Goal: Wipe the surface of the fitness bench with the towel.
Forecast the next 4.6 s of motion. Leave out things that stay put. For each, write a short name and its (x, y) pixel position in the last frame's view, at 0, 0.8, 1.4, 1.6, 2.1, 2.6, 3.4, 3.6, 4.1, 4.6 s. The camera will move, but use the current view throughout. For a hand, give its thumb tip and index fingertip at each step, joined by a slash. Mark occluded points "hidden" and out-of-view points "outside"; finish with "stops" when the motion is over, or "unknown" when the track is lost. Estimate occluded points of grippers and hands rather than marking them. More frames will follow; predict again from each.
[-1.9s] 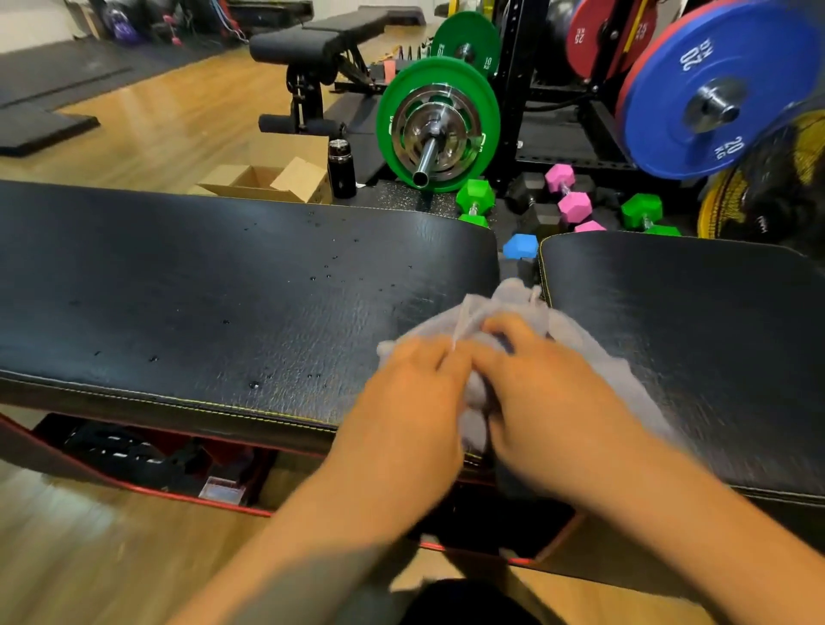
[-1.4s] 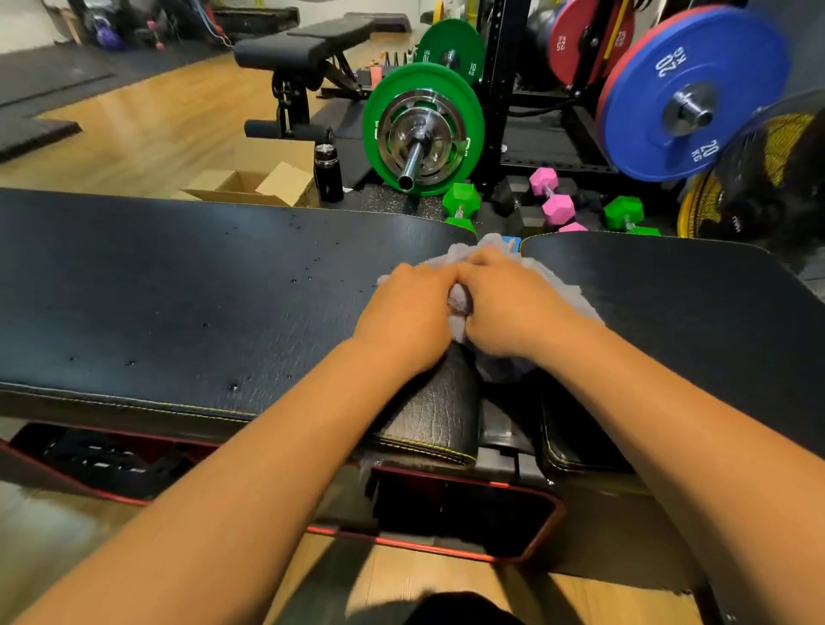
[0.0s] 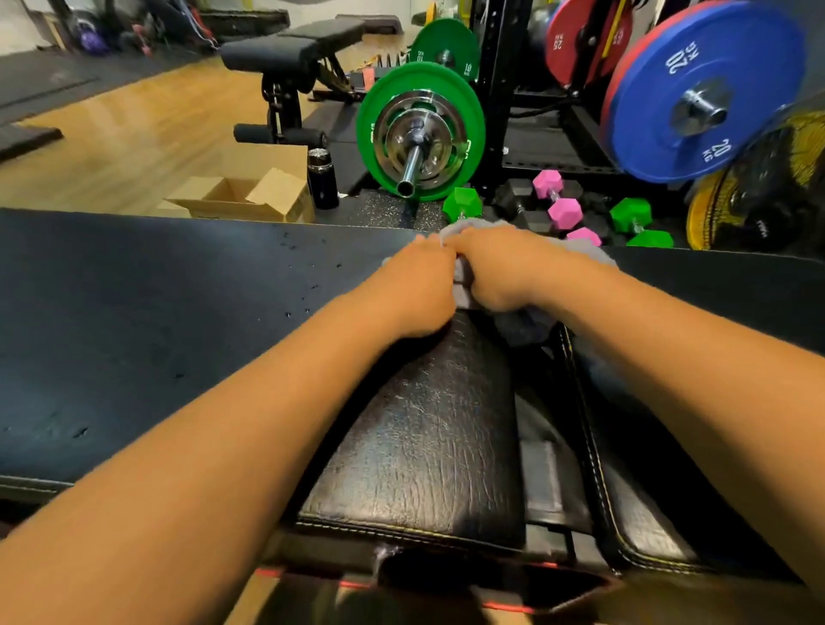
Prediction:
gray towel: (509, 271) (467, 418) (424, 281) (417, 252) (374, 354) (356, 331) (316, 443) (327, 374) (360, 282) (403, 263)
left hand: (442, 278)/(446, 260) (371, 520)/(412, 449) (350, 303)/(355, 294) (349, 274)/(348, 268) (291, 402)/(313, 390) (269, 366)/(313, 335) (190, 511)/(269, 452) (229, 386)/(277, 359) (276, 306)/(292, 301) (318, 266)/(338, 263)
right hand: (454, 289)/(442, 257) (402, 535)/(383, 439) (352, 278)/(348, 277) (347, 261)/(345, 257) (304, 408)/(291, 353) (307, 358)/(304, 324) (227, 481)/(262, 442) (263, 378)/(277, 354) (274, 288)/(315, 283) (333, 249)/(344, 245)

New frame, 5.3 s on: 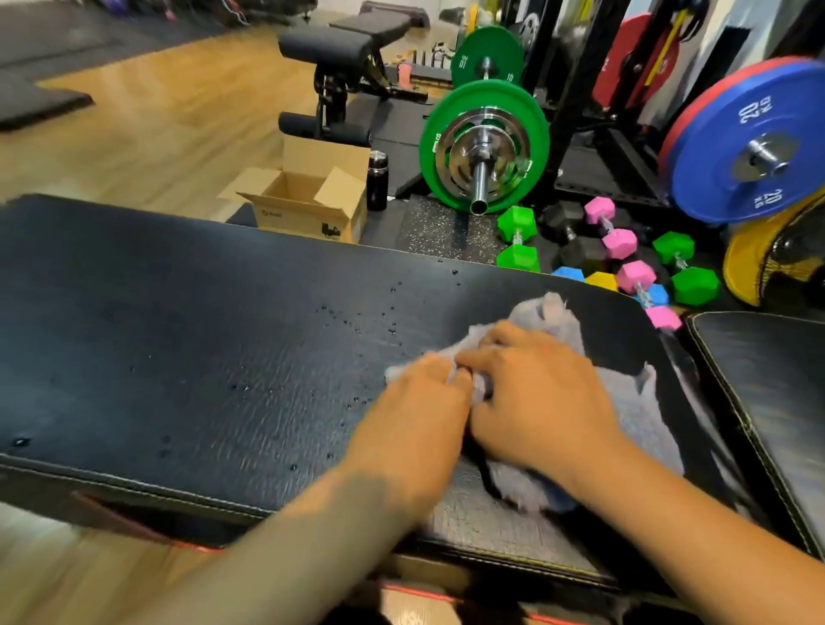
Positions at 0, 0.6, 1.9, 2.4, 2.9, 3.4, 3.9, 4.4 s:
gray towel: (539, 393) (511, 303) (438, 464) (407, 282) (396, 305) (356, 329) (360, 329) (486, 333)
left hand: (450, 388)/(471, 367) (434, 309)/(433, 316) (309, 499)/(330, 495) (330, 262)/(356, 265) (308, 302)/(321, 309) (254, 328)/(253, 342) (254, 336)/(274, 344) (403, 323)/(421, 328)
right hand: (461, 379)/(453, 369) (455, 297)/(445, 295) (323, 523)/(328, 459) (330, 261)/(347, 263) (309, 298)/(325, 290) (254, 322)/(281, 315) (258, 339)/(270, 318) (414, 319)/(416, 303)

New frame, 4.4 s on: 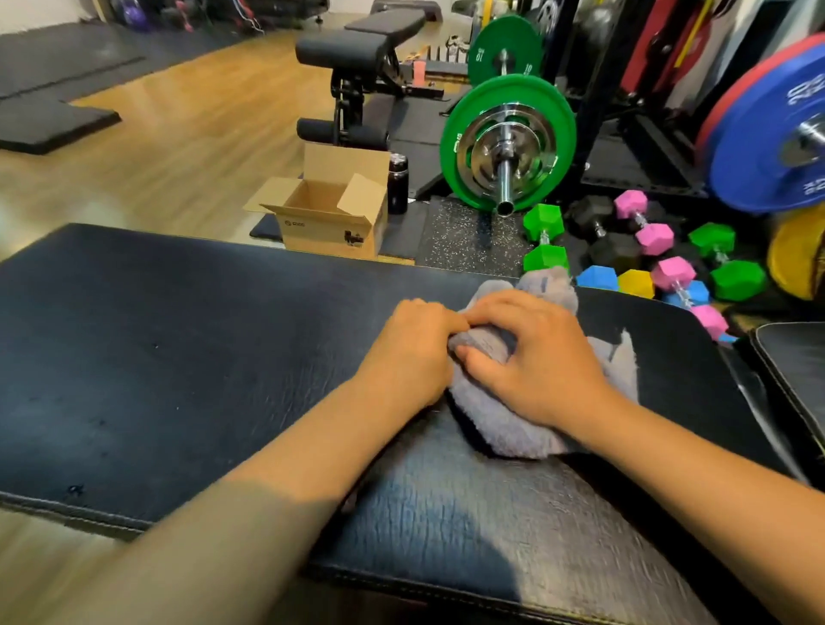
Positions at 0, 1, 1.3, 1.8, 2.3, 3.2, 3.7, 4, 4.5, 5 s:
gray towel: (535, 361) (347, 279) (280, 266) (282, 270) (260, 369) (268, 425) (322, 283) (270, 367) (227, 380) (169, 422)
left hand: (446, 352)/(463, 354) (282, 270)/(299, 275) (213, 268)/(227, 279) (220, 265)/(236, 271) (191, 366)/(215, 363) (150, 436)/(178, 439) (252, 261)/(257, 279) (176, 372)/(194, 375) (141, 387)/(164, 370) (78, 455)/(110, 440)
right hand: (457, 348)/(458, 329) (277, 269)/(298, 269) (194, 269)/(229, 259) (209, 264)/(226, 252) (177, 370)/(196, 351) (140, 456)/(198, 423) (251, 261)/(280, 264) (153, 381)/(205, 359) (100, 399)/(148, 366) (16, 471)/(104, 432)

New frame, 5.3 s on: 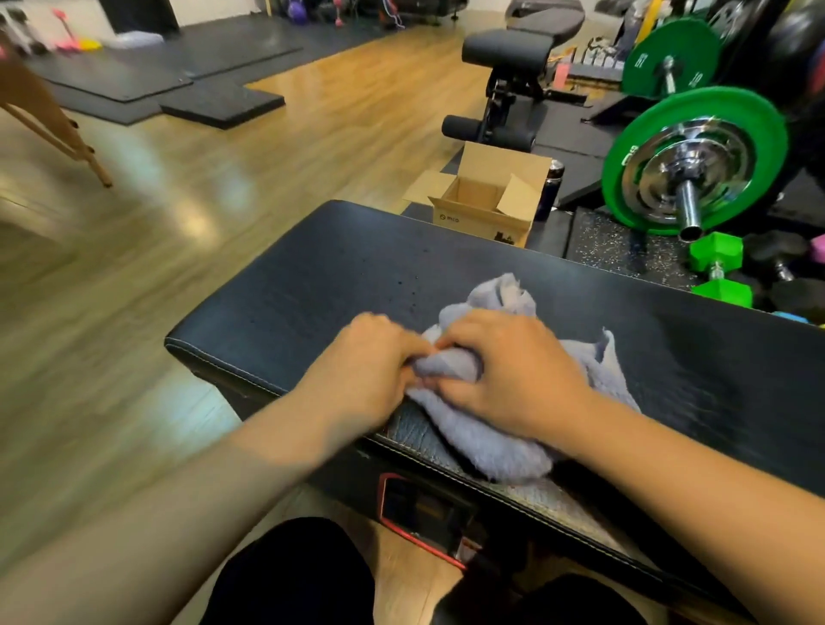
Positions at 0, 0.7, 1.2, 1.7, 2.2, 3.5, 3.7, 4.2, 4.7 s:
gray towel: (509, 376) (495, 286) (452, 306) (437, 267) (395, 327) (281, 279) (265, 264) (239, 284) (313, 227)
left hand: (417, 373)/(421, 378) (416, 285)/(433, 282) (371, 307)/(396, 295) (350, 272)/(372, 266) (292, 337)/(324, 327) (189, 300)/(192, 282) (197, 317)/(195, 297) (169, 371)/(168, 366) (253, 249)/(264, 263)
right hand: (417, 379)/(437, 360) (423, 281)/(446, 282) (373, 309)/(380, 294) (364, 265)/(381, 263) (305, 339)/(313, 318) (184, 288)/(204, 266) (182, 280)/(191, 248) (131, 335)/(159, 331) (256, 242)/(281, 239)

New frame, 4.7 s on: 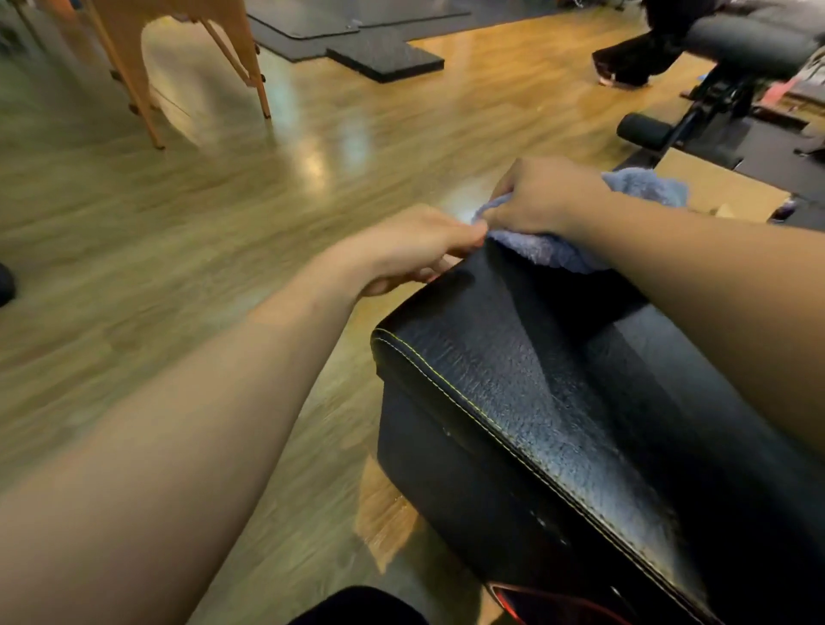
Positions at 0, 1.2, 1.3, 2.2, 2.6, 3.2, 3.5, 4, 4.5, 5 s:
gray towel: (567, 222) (724, 326) (698, 274) (680, 229) (641, 239) (584, 243) (594, 247) (554, 326) (551, 247) (499, 264)
left hand: (487, 232)/(485, 252) (632, 350)/(626, 336) (613, 293)/(607, 281) (639, 250)/(605, 233) (655, 257)/(616, 217) (576, 284)/(544, 266) (574, 294)/(550, 275) (522, 366)/(520, 311) (518, 234)/(516, 199) (451, 264)/(482, 273)
right hand: (475, 221)/(501, 223) (739, 364)/(688, 299) (701, 291)/(664, 249) (661, 241)/(665, 213) (635, 243)/(634, 223) (568, 254)/(554, 193) (555, 258)/(563, 262) (529, 359)/(511, 312) (499, 199)/(496, 214) (429, 245)/(483, 253)

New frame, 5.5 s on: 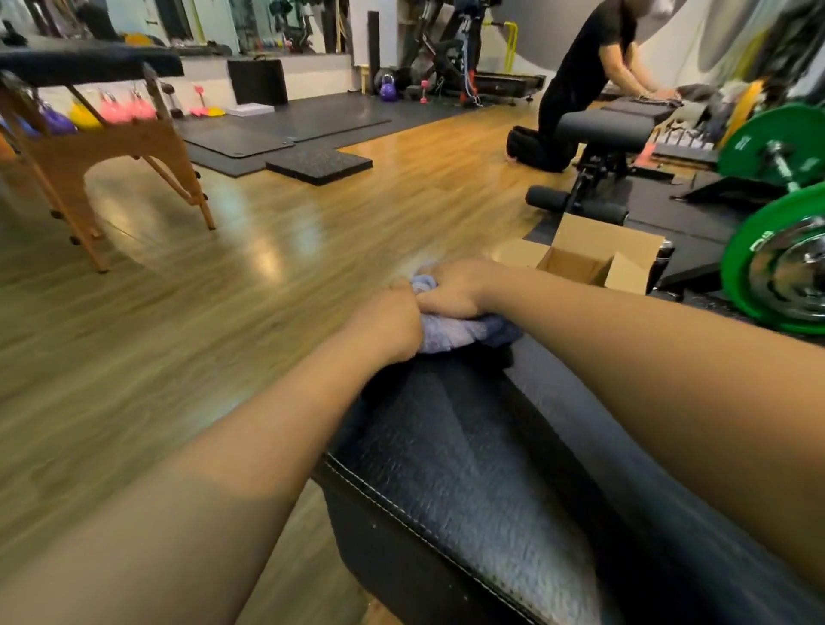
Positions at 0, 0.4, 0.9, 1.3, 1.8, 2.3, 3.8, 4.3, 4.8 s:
gray towel: (454, 320) (578, 317) (784, 412) (680, 374) outside outside (414, 403) (454, 490) outside
left hand: (408, 321)/(402, 300) (537, 298)/(543, 280) (726, 395)/(731, 370) (637, 371)/(649, 363) outside outside (348, 409)/(363, 392) (396, 593)/(432, 400) outside
right hand: (401, 298)/(414, 294) (543, 292)/(554, 303) (756, 400)/(741, 375) (661, 373)/(669, 349) outside outside (379, 413)/(395, 345) (383, 576)/(423, 436) outside

